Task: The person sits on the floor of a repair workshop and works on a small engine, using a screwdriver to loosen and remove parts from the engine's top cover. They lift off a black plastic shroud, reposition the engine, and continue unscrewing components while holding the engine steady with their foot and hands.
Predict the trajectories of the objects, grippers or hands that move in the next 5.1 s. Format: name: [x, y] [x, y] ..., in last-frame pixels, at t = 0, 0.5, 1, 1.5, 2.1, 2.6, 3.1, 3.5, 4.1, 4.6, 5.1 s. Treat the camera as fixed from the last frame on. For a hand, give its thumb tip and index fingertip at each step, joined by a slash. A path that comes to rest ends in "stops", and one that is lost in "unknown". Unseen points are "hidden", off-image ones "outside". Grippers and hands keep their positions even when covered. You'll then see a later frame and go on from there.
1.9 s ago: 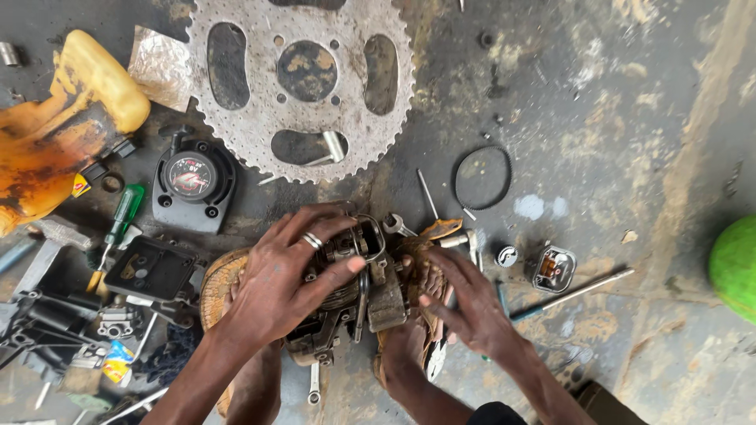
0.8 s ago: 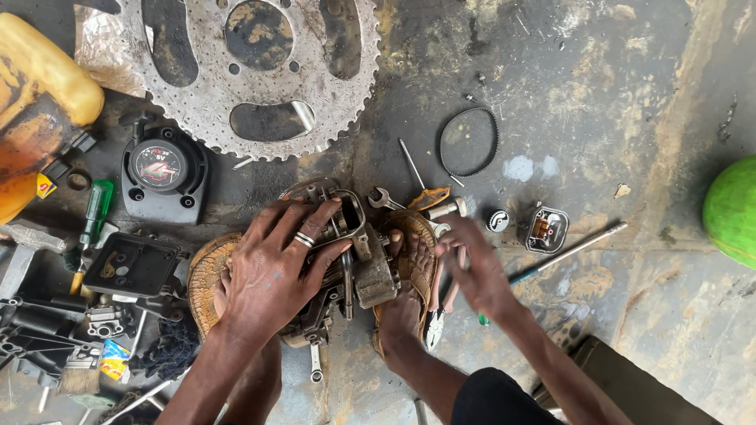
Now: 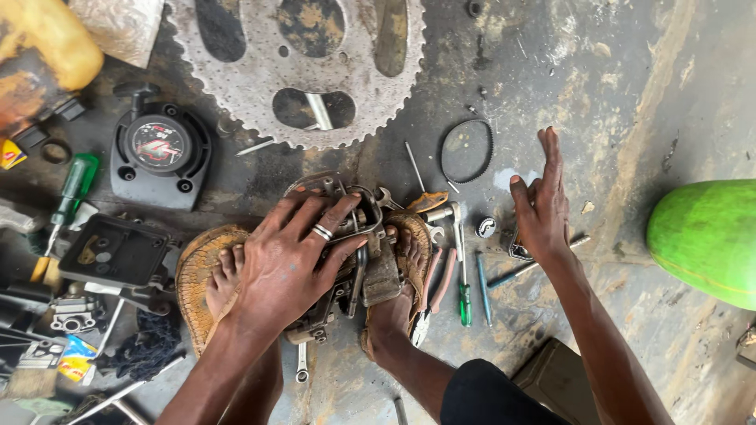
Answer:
black toothed rubber belt loop: [467, 151] [467, 151] [467, 151] [492, 194] [487, 166] [482, 157] [494, 195] [489, 173] [481, 173] [487, 176] [497, 174]
right hand: [513, 174]/[558, 121] [479, 196]/[490, 141] [468, 207]/[466, 155] [466, 217]/[475, 162] [456, 222]/[470, 162] [455, 222]/[468, 153] [460, 230]/[465, 163] [459, 206]/[455, 169] [459, 191]/[455, 176] [464, 185]/[468, 185] [493, 178]/[494, 177]

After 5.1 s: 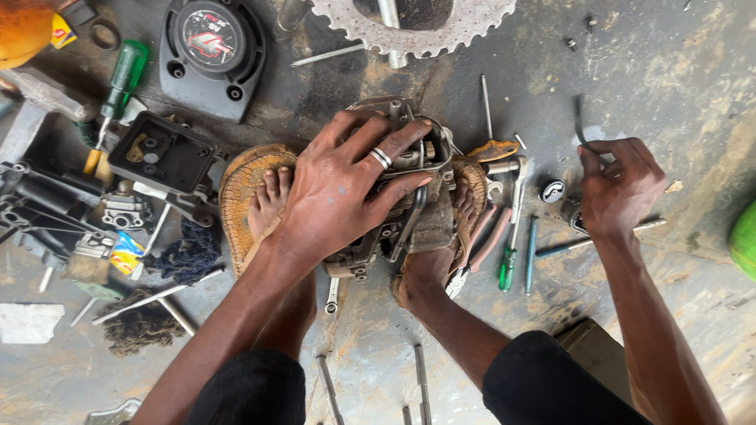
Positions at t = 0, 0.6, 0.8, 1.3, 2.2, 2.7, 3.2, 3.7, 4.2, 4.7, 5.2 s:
black toothed rubber belt loop: [584, 128] [560, 160] [566, 172] [553, 170] [550, 164] [543, 156] [554, 170] [591, 133] [586, 135] [585, 135] [580, 149]
right hand: [580, 131]/[582, 129] [592, 125]/[587, 129] [612, 123]/[594, 125] [577, 129]/[577, 129] [592, 130]/[579, 133] [562, 131]/[563, 130] [596, 115]/[578, 119] [572, 123]/[579, 120] [555, 142]/[565, 137] [549, 141]/[561, 140] [636, 103]/[611, 114]

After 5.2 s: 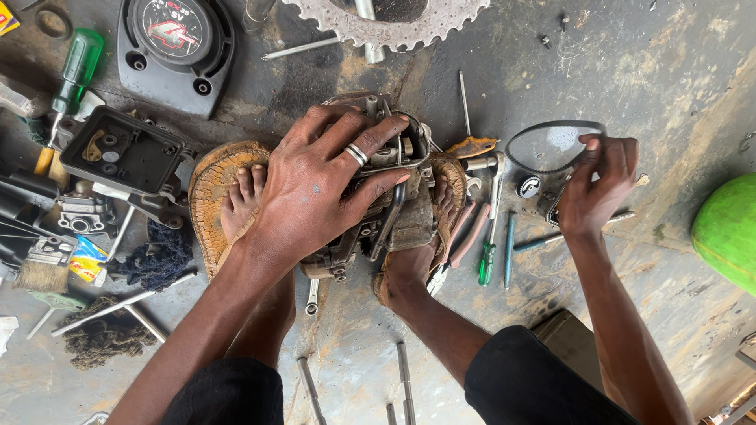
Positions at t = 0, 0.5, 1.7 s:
black toothed rubber belt loop: [554, 146] [540, 118] [540, 118]
left hand: [404, 180]/[401, 118] [403, 180]/[400, 118] [392, 181]/[368, 122]
right hand: [607, 101]/[583, 112] [574, 127]/[584, 107] [559, 145]/[558, 134]

